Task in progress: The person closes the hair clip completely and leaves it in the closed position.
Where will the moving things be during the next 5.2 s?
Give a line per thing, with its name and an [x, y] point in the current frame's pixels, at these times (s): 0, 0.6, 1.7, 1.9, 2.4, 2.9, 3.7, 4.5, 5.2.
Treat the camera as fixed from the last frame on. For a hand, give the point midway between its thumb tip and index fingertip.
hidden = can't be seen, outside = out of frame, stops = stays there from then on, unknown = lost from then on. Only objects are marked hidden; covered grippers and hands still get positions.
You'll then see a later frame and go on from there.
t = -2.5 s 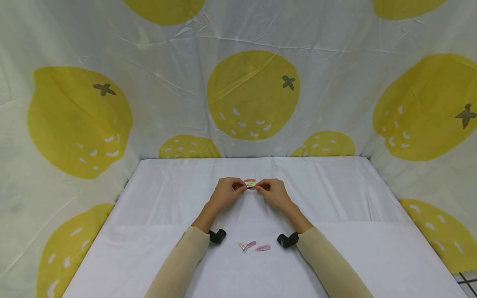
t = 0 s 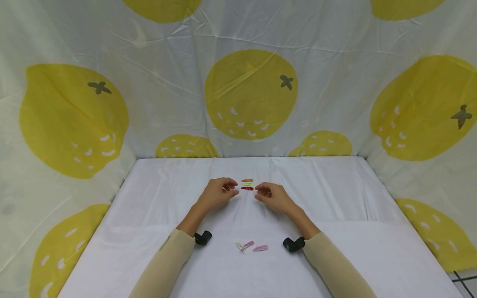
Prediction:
pink hair clip: [261, 248] [261, 248] [261, 248] [261, 248] [259, 246] [257, 242] [252, 214] [247, 189] [246, 185]
left hand: [233, 190] [225, 201] [236, 231] [237, 236] [238, 239] [239, 235] [244, 215] [241, 191] [241, 186]
right hand: [251, 194] [258, 205] [257, 241] [257, 247] [255, 248] [255, 244] [251, 217] [244, 193] [245, 184]

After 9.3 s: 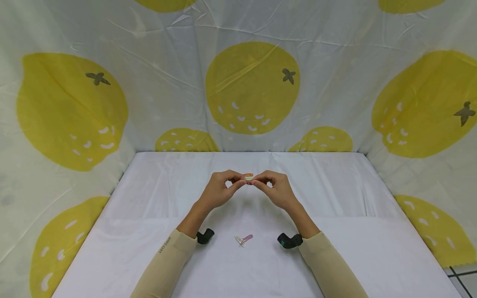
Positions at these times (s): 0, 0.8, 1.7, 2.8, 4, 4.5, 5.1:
left hand: [241, 183] [239, 183] [237, 187] [236, 188] [233, 190] [231, 195] [230, 202]
right hand: [248, 183] [247, 183] [247, 186] [247, 187] [249, 192] [254, 197] [254, 207]

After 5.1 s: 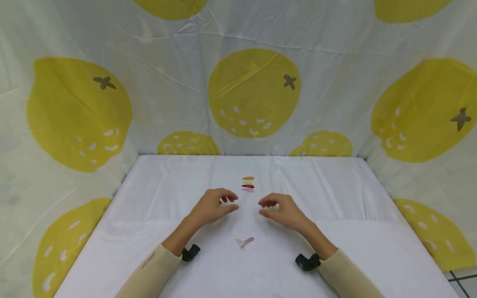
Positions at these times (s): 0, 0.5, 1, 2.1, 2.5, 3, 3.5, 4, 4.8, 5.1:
mauve hair clip: [248, 241] [248, 241] [248, 241] [248, 241] [247, 231] [251, 204] [250, 190] [250, 183] stops
left hand: [232, 204] [235, 217] [234, 227] [234, 234] [236, 229] [241, 209] [242, 193] [243, 184] stops
right hand: [255, 209] [250, 226] [248, 236] [246, 241] [247, 232] [251, 206] [250, 192] [249, 185] stops

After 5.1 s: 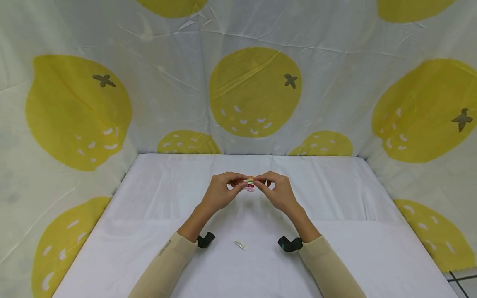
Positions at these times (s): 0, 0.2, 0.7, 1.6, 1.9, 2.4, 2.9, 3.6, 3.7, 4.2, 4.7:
mauve hair clip: [250, 180] [251, 181] [251, 181] [250, 180] [250, 181] [251, 182] [252, 183] [249, 186] [249, 186] [249, 190] [248, 192]
left hand: [242, 183] [242, 184] [242, 184] [242, 183] [243, 183] [243, 184] [242, 185] [239, 188] [239, 188] [239, 191] [239, 192]
right hand: [249, 182] [250, 183] [249, 183] [250, 183] [250, 183] [250, 185] [251, 184] [249, 187] [249, 188] [248, 191] [248, 193]

